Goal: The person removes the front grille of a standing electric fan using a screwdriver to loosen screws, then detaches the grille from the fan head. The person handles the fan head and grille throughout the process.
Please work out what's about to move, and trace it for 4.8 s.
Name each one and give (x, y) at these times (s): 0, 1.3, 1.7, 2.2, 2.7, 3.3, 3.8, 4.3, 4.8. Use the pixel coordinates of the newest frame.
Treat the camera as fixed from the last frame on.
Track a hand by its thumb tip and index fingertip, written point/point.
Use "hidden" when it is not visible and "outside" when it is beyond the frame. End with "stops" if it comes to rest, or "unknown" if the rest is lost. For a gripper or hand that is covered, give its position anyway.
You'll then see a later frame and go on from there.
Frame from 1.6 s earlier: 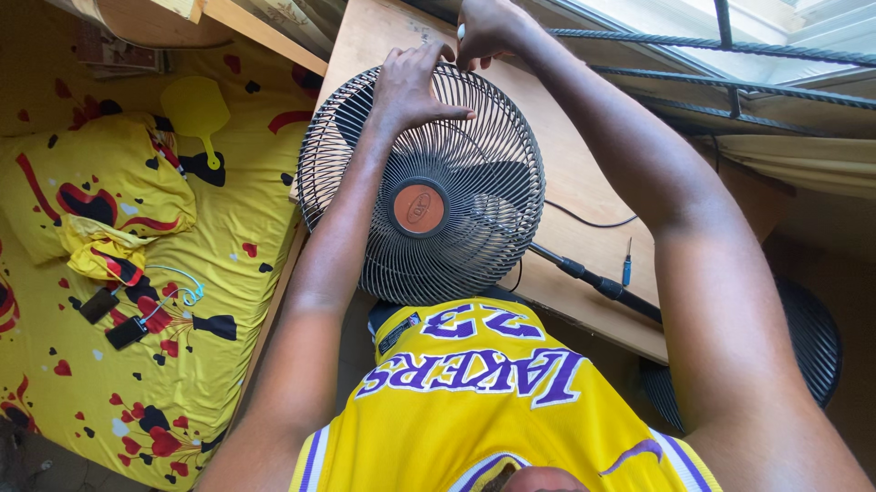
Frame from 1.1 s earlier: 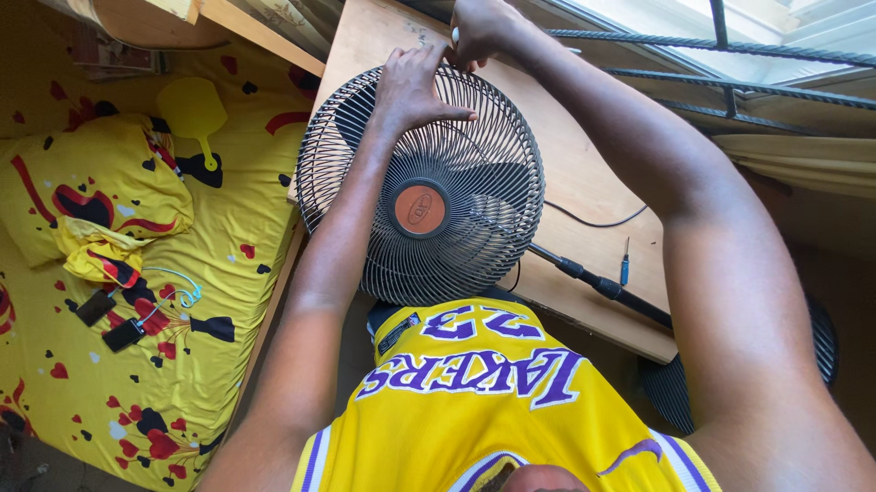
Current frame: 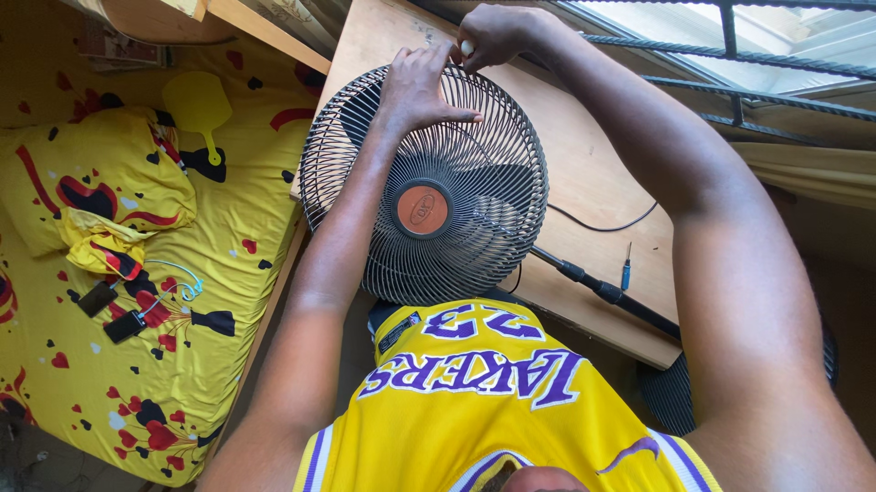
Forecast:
red and white patterned screwdriver: (465, 49) (579, 51) (533, 31) (509, 33) (506, 30) (483, 47) (475, 54) hidden hidden
right hand: (466, 70)/(467, 59) (590, 40)/outside (532, 28)/(543, 7) (499, 39)/(514, 11) (496, 37)/(510, 9) (478, 63)/(483, 30) (465, 29)/(487, 14) (448, 35)/outside (462, 31)/(475, 2)

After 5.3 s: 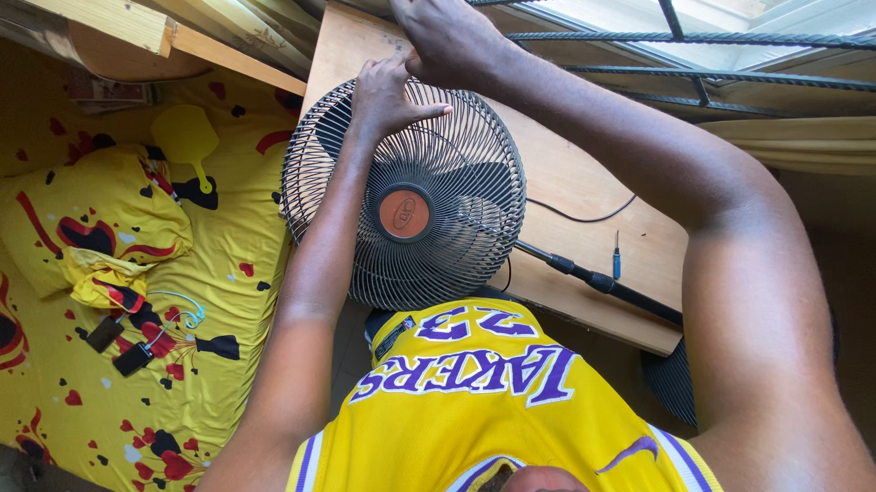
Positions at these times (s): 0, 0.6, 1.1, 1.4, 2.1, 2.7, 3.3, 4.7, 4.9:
right hand: (410, 41)/(409, 14) (410, 47)/(405, 9) (417, 41)/(421, 13) (405, 53)/(401, 18) (406, 56)/(403, 23) (420, 52)/(407, 23) (420, 62)/(396, 33) (427, 45)/(431, 16) (428, 54)/(429, 26)

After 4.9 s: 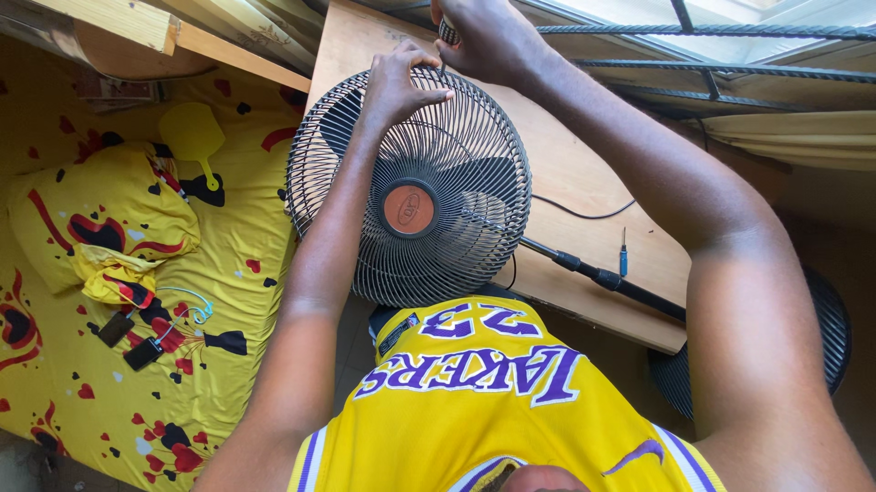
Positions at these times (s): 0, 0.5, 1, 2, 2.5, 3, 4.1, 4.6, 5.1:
right hand: (440, 45)/(442, 16) (435, 56)/(437, 21) (427, 55)/(432, 13) (428, 57)/(431, 10) (429, 56)/(431, 10) (432, 56)/(434, 16) (433, 55)/(434, 17) (428, 66)/(427, 30) (428, 52)/(448, 26)

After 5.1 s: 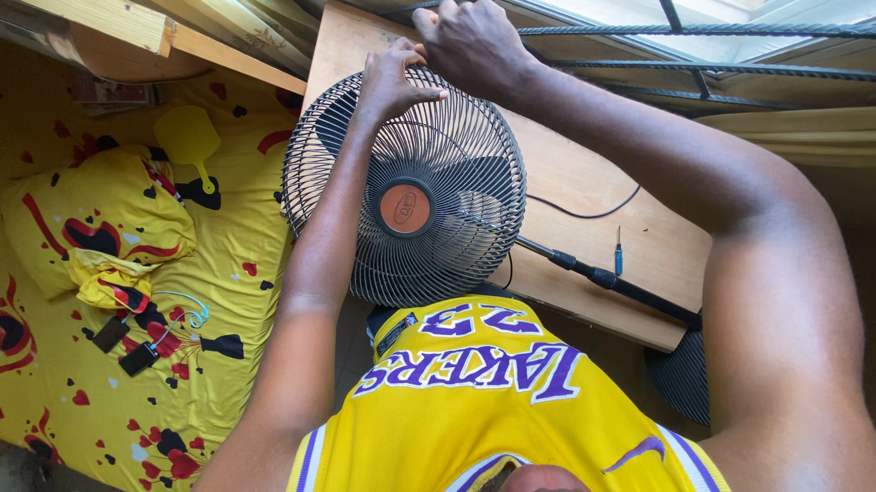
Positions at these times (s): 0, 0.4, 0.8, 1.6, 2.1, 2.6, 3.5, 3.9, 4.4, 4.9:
left hand: (451, 103)/(431, 66) (452, 102)/(433, 67) (450, 101)/(434, 69) (452, 100)/(434, 69) (452, 100)/(433, 68) (451, 98)/(433, 67) (449, 99)/(431, 71) (448, 94)/(432, 71) (454, 96)/(433, 69) (443, 88)/(429, 71)
right hand: (422, 53)/(442, 28) (420, 59)/(416, 26) (439, 54)/(439, 26) (441, 63)/(434, 41) (444, 68)/(436, 48) (437, 77)/(428, 48) (456, 85)/(434, 64) (458, 82)/(441, 69) (455, 73)/(442, 51) (465, 74)/(471, 68)

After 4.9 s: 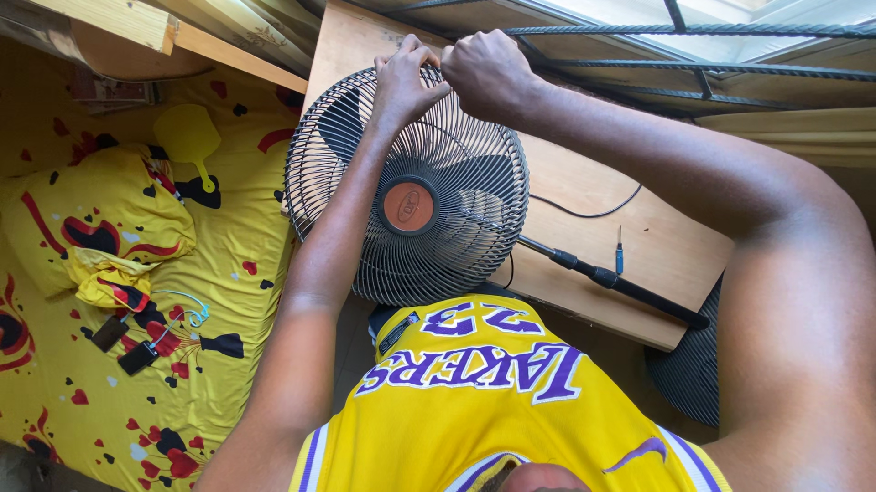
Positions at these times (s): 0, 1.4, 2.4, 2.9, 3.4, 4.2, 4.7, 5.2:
right hand: (469, 73)/(476, 67) (453, 64)/(446, 42) (446, 54)/(455, 26) stops

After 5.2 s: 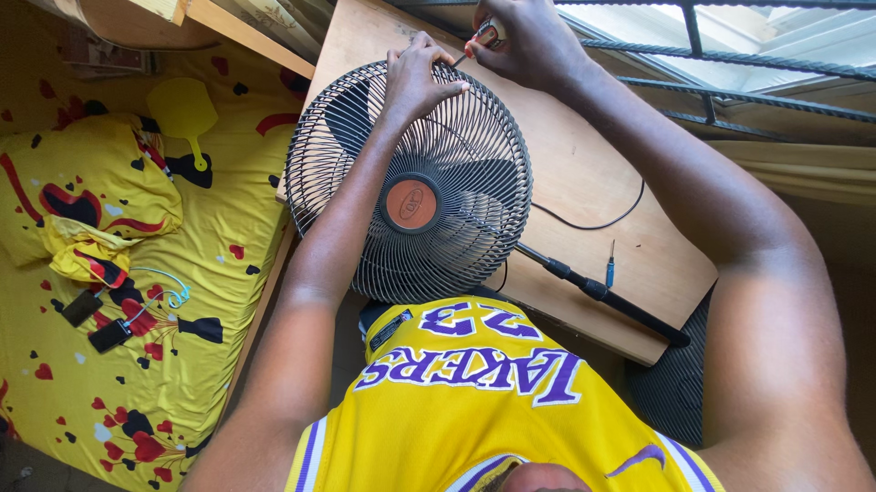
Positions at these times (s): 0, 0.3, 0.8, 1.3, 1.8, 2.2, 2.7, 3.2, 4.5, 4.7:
red and white patterned screwdriver: (482, 37) (484, 36) (475, 61) (475, 68) (479, 46) (482, 54) (495, 54) (615, 107) (642, 293) (646, 250)
black standing fan: (412, 204) (413, 205) (415, 212) (421, 215) (421, 216) (422, 216) (422, 207) (448, 174) stops
small screw: hidden hidden hidden hidden hidden hidden hidden (517, 102) (591, 185) (598, 193)
left hand: (470, 93)/(449, 65) (472, 94)/(452, 66) (470, 97)/(456, 72) (463, 106)/(462, 70) (463, 100)/(460, 75) (462, 91)/(461, 75) (464, 82)/(465, 66) (513, 106)/(512, 101) (596, 195)/(600, 184) (599, 191)/(599, 183)
right hand: (471, 52)/(485, 23) (478, 52)/(481, 33) (480, 64)/(481, 44) (476, 67)/(492, 44) (471, 73)/(461, 54) (479, 77)/(468, 58) (496, 70)/(494, 52) (623, 114)/(639, 98) (648, 304)/(644, 304) (643, 257)/(654, 258)

